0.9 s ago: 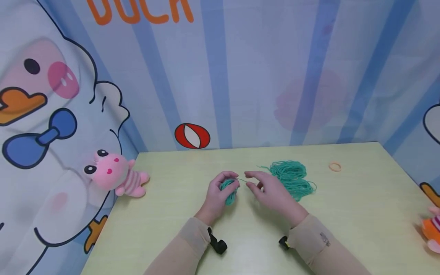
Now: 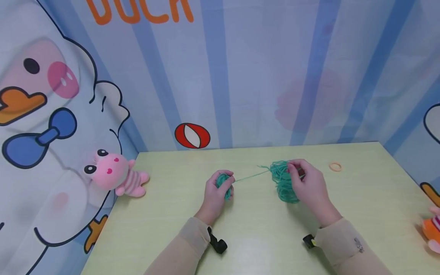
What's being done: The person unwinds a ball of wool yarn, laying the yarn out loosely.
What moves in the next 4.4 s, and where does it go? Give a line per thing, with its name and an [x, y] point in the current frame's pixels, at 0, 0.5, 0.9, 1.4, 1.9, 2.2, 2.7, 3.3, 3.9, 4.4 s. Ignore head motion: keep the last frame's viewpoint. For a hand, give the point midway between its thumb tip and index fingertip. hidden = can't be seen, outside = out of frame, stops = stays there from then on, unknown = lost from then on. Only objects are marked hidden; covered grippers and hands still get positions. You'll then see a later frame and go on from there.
right hand: [282, 164] [305, 172] [303, 176] [240, 177] [246, 177] [268, 167] [302, 167] [303, 172] [275, 188] [285, 185]

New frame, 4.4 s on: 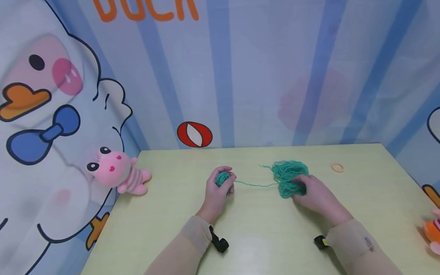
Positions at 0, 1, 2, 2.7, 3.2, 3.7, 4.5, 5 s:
loose green yarn pile: [290, 178] [289, 169] stops
right hand: [286, 185] [235, 177] [300, 175] [271, 175] [235, 182] [266, 174] [302, 181] [273, 175]

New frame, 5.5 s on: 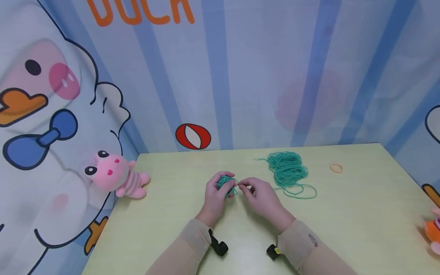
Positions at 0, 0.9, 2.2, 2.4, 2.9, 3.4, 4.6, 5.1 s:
right hand: [237, 181] [291, 168] [250, 180] [240, 182] [263, 171] [296, 169] [269, 178] [240, 186]

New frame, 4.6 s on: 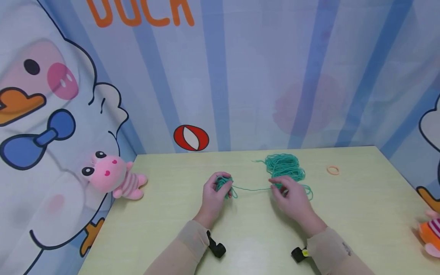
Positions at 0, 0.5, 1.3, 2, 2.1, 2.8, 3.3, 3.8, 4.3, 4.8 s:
right hand: [267, 180] [238, 187] [292, 171] [297, 177] [291, 174] [246, 178] [277, 171] [304, 179] [280, 173] [235, 183]

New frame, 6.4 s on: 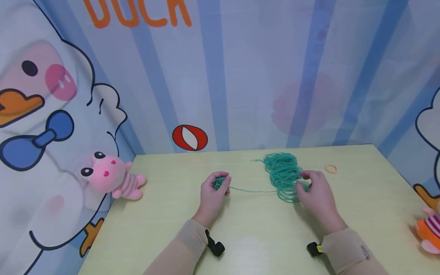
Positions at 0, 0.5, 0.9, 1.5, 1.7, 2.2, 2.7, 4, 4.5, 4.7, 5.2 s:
right hand: [290, 176] [235, 186] [253, 175] [293, 171] [299, 176] [294, 176] [234, 186] [301, 179] [268, 178] [245, 183] [259, 180]

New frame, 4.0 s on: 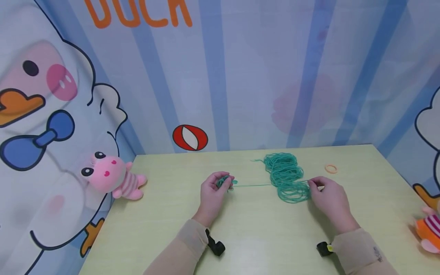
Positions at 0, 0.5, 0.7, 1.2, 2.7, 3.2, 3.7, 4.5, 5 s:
right hand: [301, 179] [269, 178] [246, 183] [259, 180] [254, 181] [248, 179] [276, 174] [302, 184] [261, 180]

